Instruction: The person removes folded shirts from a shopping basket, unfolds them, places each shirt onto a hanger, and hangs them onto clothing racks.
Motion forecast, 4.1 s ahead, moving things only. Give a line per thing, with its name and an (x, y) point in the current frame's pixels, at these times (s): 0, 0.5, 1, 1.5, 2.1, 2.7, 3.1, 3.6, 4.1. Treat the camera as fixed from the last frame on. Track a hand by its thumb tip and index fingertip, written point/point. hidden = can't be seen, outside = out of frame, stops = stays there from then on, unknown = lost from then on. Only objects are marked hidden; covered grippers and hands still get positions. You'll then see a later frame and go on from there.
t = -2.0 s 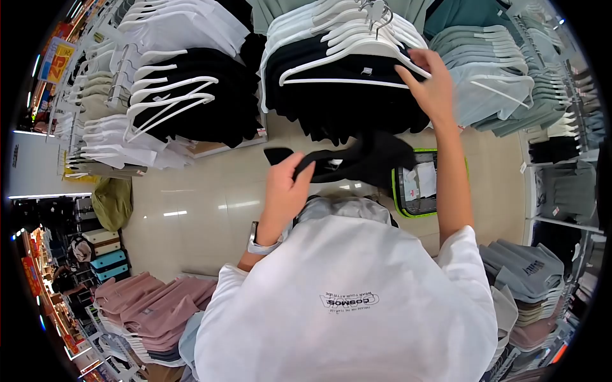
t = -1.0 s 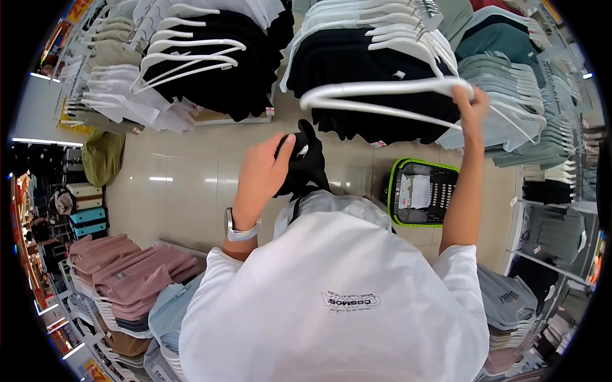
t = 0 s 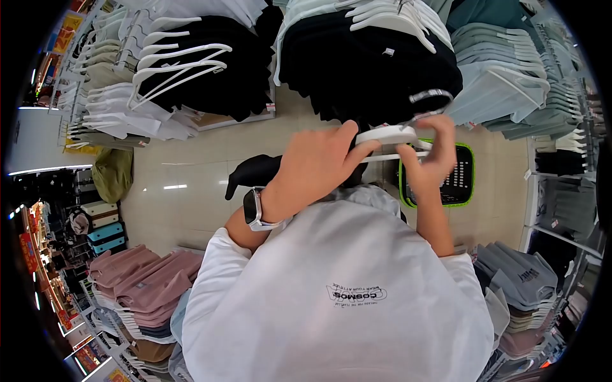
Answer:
black t-shirt: (260, 172) (331, 170) (329, 151) (365, 161) (394, 122) (369, 81) (368, 71) (362, 68) (353, 81)
white plastic hanger: (394, 134) (382, 113) (321, 102) (389, 126) (431, 61) (391, 30) (393, 21) stops
left hand: (370, 147)/(345, 146) (347, 126)/(323, 129) (287, 111)/(277, 120) (347, 131)/(330, 133) (362, 90)/(348, 79) (326, 46)/(322, 38) (328, 33)/(321, 27) (322, 39)/(316, 35) (289, 108)/(285, 112)
right hand: (396, 143)/(420, 121) (357, 184)/(361, 172) (436, 165)/(437, 165) (448, 167)/(444, 149) (461, 109)/(465, 102) (431, 73)/(435, 68) (423, 52)/(432, 49) (428, 47)/(439, 43) (444, 125)/(445, 126)

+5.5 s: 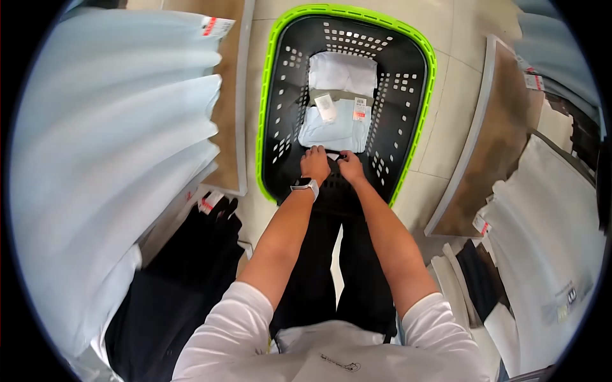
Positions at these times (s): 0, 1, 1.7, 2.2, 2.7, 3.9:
light blue t-shirt: (334, 127) (343, 183) (301, 334) (282, 377) outside outside
left hand: (326, 162)/(321, 151) (376, 239)/(364, 234) outside/(263, 368) outside outside outside
right hand: (340, 161)/(343, 153) (361, 174)/(338, 173) outside/(253, 360) outside outside unknown

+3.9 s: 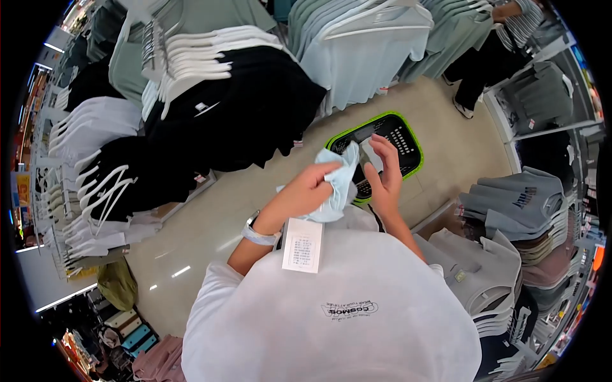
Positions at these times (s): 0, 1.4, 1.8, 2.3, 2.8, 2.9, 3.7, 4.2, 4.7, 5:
light blue t-shirt: (335, 186) (392, 97) (417, 106) (420, 110) (426, 96) (424, 96) (457, 97) (435, 90) stops
left hand: (328, 184)/(344, 176) (375, 91)/(375, 95) (410, 118)/(405, 101) (412, 107)/(411, 98) (389, 101)/(386, 101) (385, 98)/(381, 97) (430, 66)/(429, 78) (412, 97)/(403, 80) (405, 102)/(407, 100) (411, 98)/(409, 106)
right hand: (365, 166)/(370, 147) (410, 93)/(402, 93) (426, 89)/(415, 93) (431, 97)/(416, 101) (450, 74)/(446, 83) (448, 73)/(445, 82) (445, 97)/(442, 101) (468, 82)/(460, 83) (477, 74)/(468, 73) (463, 83)/(462, 78)

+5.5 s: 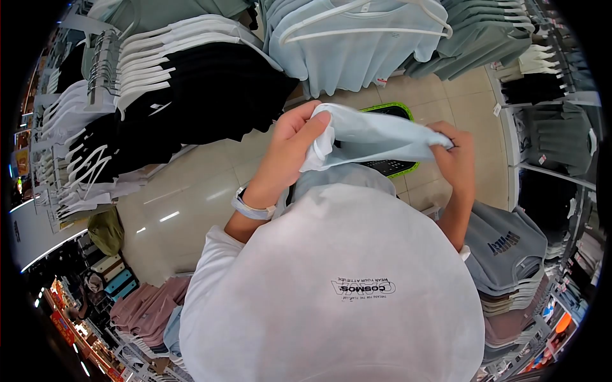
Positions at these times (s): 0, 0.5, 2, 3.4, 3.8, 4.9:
light blue t-shirt: (373, 138) (369, 138) (293, 142) (333, 140) (345, 142) (317, 133)
white plastic hanger: (387, 4) (387, 4) (424, 63) (413, 119) (405, 121) (324, 80)
left hand: (327, 113)/(341, 116) (287, 124)/(280, 127) (278, 108)/(274, 122) (317, 94)/(283, 113) (356, 109)/(321, 121) (265, 73)/(254, 101)
right hand: (426, 142)/(427, 132) (434, 136)/(433, 136) (431, 60)/(433, 61) (412, 119)/(407, 116) (389, 123)/(391, 121) (410, 136)/(392, 137)

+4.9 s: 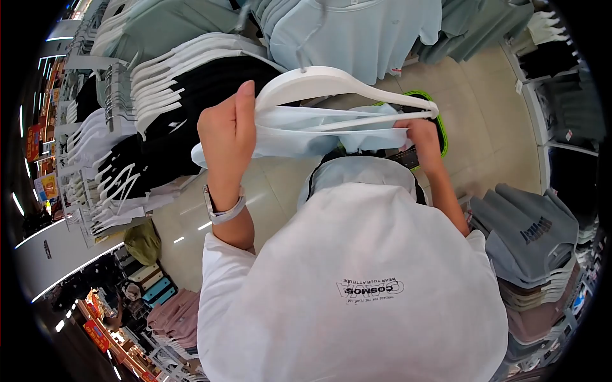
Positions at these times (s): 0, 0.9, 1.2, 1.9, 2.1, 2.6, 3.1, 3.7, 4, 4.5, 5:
light blue t-shirt: (316, 134) (320, 140) (329, 141) (377, 109) (373, 82) (368, 51) (364, 49) (356, 52) (357, 51) (287, 32) (287, 32)
white plastic hanger: (311, 81) (310, 123) (302, 114) (378, 31) outside outside outside outside outside outside outside
left hand: (250, 86)/(248, 113) (285, 106)/(280, 121) (278, 103)/(275, 116) (349, 44)/(333, 54) (322, 29)/(307, 30) (292, 25)/(288, 22) (281, 33)/(284, 35) (288, 54)/(286, 55) (285, 63)/(283, 67) (316, 118)/(315, 124) (377, 164)/(375, 163)
right hand: (418, 123)/(401, 127) (409, 148)/(394, 121) (408, 131)/(398, 111) (401, 61)/(414, 59) (418, 8)/(429, 15) outside outside outside outside (405, 140)/(403, 142) (387, 166)/(385, 168)

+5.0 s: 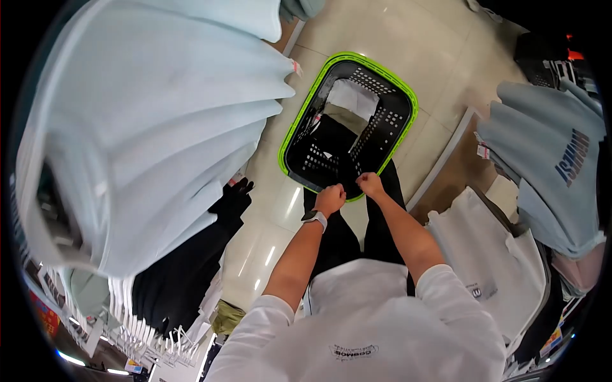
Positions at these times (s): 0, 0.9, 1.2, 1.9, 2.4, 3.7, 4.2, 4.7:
black t-shirt: (333, 137) (326, 131) (330, 138) (316, 230) (258, 333) (233, 358) (231, 365) outside
left hand: (345, 194)/(341, 193) (332, 145)/(328, 147) (322, 136)/(332, 145) (314, 231)/(307, 209) (267, 332)/(252, 307) (238, 360)/(235, 357) (230, 379)/(224, 378) outside
right hand: (359, 180)/(359, 181) (332, 140)/(337, 134) (332, 157)/(335, 151) (325, 256)/(324, 230) (298, 336)/(282, 310) (222, 346)/(214, 338) (237, 340)/(227, 333) outside/(228, 379)

